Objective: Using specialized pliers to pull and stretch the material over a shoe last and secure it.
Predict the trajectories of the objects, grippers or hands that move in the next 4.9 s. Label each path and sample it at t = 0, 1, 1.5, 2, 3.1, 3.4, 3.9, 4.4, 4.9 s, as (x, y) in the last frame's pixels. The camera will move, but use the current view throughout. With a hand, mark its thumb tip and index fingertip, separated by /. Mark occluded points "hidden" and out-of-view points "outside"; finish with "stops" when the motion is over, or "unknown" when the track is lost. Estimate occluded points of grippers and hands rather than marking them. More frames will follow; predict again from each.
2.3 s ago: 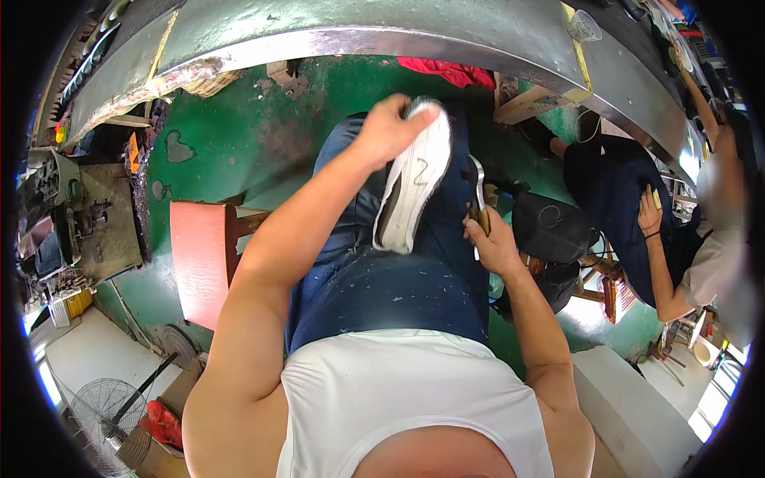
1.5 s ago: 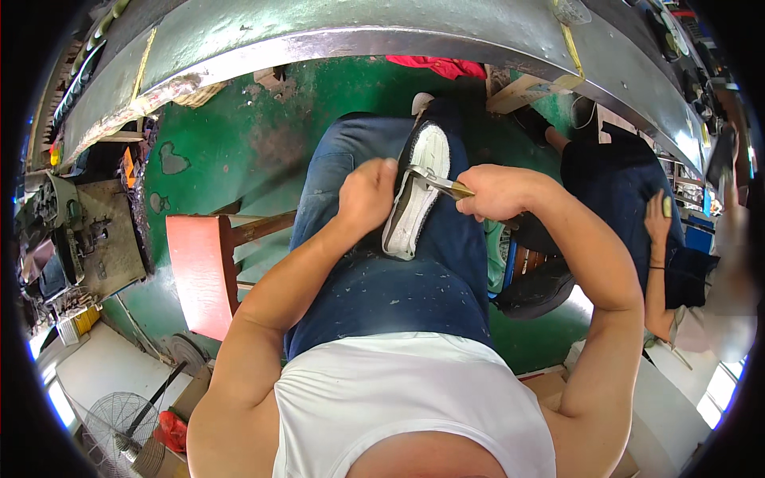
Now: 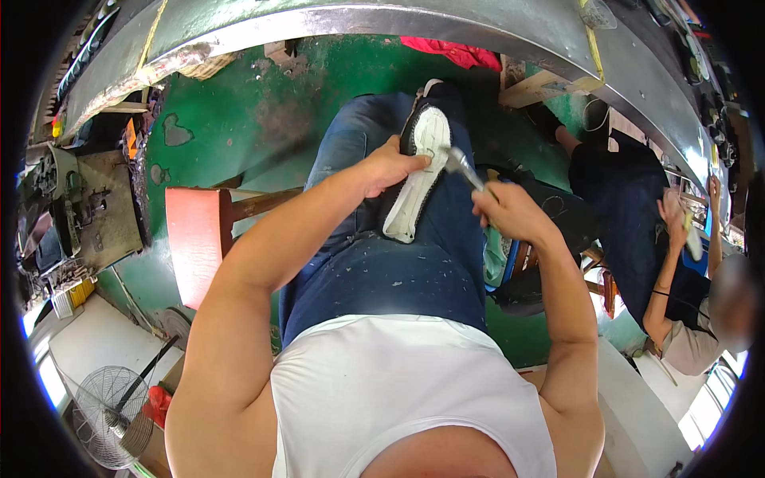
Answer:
metal lasting pliers: (467, 173) (458, 217) (466, 175) outside outside outside outside outside outside
black laced shoe on last: (416, 173) (421, 179) (415, 173) outside outside stops
left hand: (434, 159)/(410, 142) (416, 199)/(392, 147) (424, 163)/(397, 133) outside outside outside outside outside (220, 15)/(201, 13)
right hand: (471, 193)/(481, 209) (469, 235)/(478, 242) (473, 188)/(472, 202) outside outside outside outside outside outside

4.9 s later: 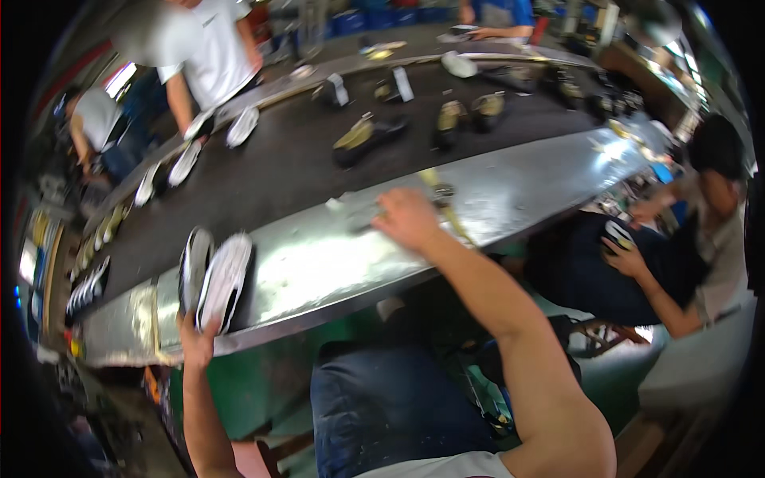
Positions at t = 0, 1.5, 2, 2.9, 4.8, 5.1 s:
metal lasting pliers: (368, 220) (420, 406) (401, 407) (428, 435) (434, 395) (449, 393)
black shoe on last, white insole: (226, 282) (381, 427) (375, 430) (371, 434) (414, 399) (415, 400)
black shoe on last, white insole: (195, 270) (213, 326) stops
left hand: (218, 316)/(200, 308) (368, 399)/(356, 373) (362, 402)/(355, 380) (364, 409)/(351, 389) (396, 402)/(394, 389) (413, 410)/(411, 387)
right hand: (379, 225)/(385, 205) (434, 429)/(429, 420) (413, 421)/(414, 425) (444, 444)/(433, 432) (456, 404)/(442, 387) (467, 398)/(462, 387)

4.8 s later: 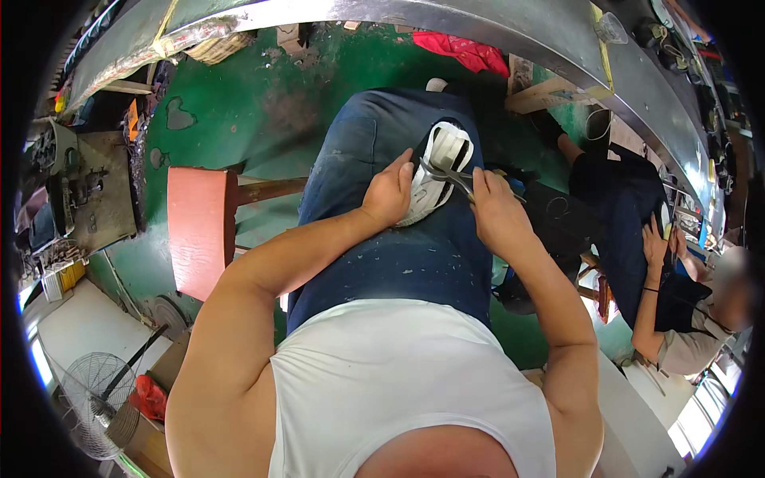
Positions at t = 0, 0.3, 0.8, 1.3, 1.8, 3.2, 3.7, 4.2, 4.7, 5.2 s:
metal lasting pliers: (457, 180) (465, 191) (464, 170) (489, 191) (470, 199) (455, 180) (456, 171) (445, 182) (472, 188) (463, 151)
black shoe on last, white insole: (433, 173) (437, 173) (437, 175) (434, 155) (424, 173) (429, 171) (429, 178) stops
left hand: (407, 167)/(408, 153) (421, 187)/(436, 158) (417, 189)/(416, 154) (400, 190)/(404, 131) (414, 189)/(411, 167) (414, 183)/(403, 158) (414, 137)/(431, 155) (417, 144)/(427, 147) (433, 147)/(432, 146) (439, 155)/(436, 151)
right hand: (473, 207)/(471, 177) (479, 210)/(483, 194) (466, 185)/(477, 183) (473, 222)/(476, 215) (478, 230)/(479, 216) (466, 208)/(473, 202) (468, 202)/(480, 205) (438, 201)/(444, 210) (476, 199)/(470, 211) (467, 170)/(475, 189)

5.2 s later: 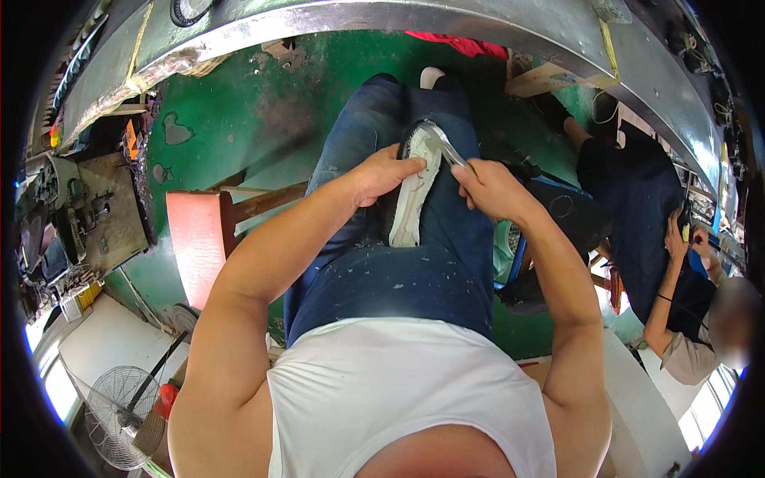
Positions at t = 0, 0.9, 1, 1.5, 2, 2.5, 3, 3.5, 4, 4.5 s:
metal lasting pliers: (452, 153) (442, 219) (440, 222) (431, 222) (420, 197) (465, 190) (466, 184) (465, 181) (470, 186) (422, 198)
black shoe on last, white insole: (414, 184) (420, 183) (420, 179) (416, 183) (409, 181) (350, 12) hidden hidden hidden hidden
black shoe on last, white insole: (191, 11) (191, 11) (191, 11) (191, 11) (191, 11) (191, 11) (191, 11) outside (386, 183) (384, 191)
left hand: (426, 159)/(425, 153) (421, 185)/(412, 154) (420, 180)/(411, 149) (393, 206)/(380, 157) (390, 203)/(380, 150) (355, 1)/(348, 12) outside outside (390, 159)/(378, 108) (377, 158)/(381, 126)
right hand: (456, 175)/(468, 192) (454, 240)/(465, 238) (451, 243)/(465, 238) (445, 237)/(454, 253) (430, 212)/(439, 214) (476, 194)/(457, 210) (480, 190)/(460, 209) (477, 187)/(457, 206) (464, 226)/(459, 216) (428, 227)/(419, 225)

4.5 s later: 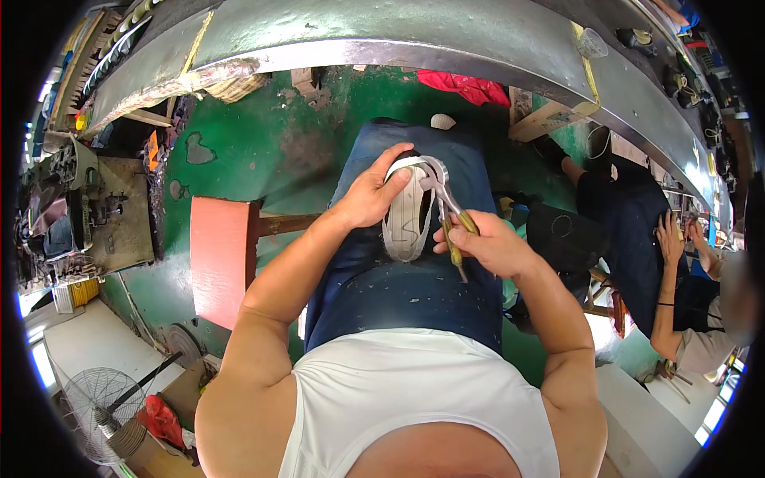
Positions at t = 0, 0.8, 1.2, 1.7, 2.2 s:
metal lasting pliers: (446, 206) (447, 210) (476, 167) (460, 153) (483, 161)
black shoe on last, white insole: (408, 209) (409, 206) (437, 211) (433, 204) (444, 198)
left hand: (408, 171)/(412, 148) (414, 174)/(413, 151) (441, 217)/(438, 165) (415, 134)/(420, 158) (432, 213)/(427, 187)
right hand: (451, 230)/(442, 231) (459, 248)/(456, 235) (451, 219)/(468, 179) (454, 206)/(447, 176) (456, 206)/(458, 184)

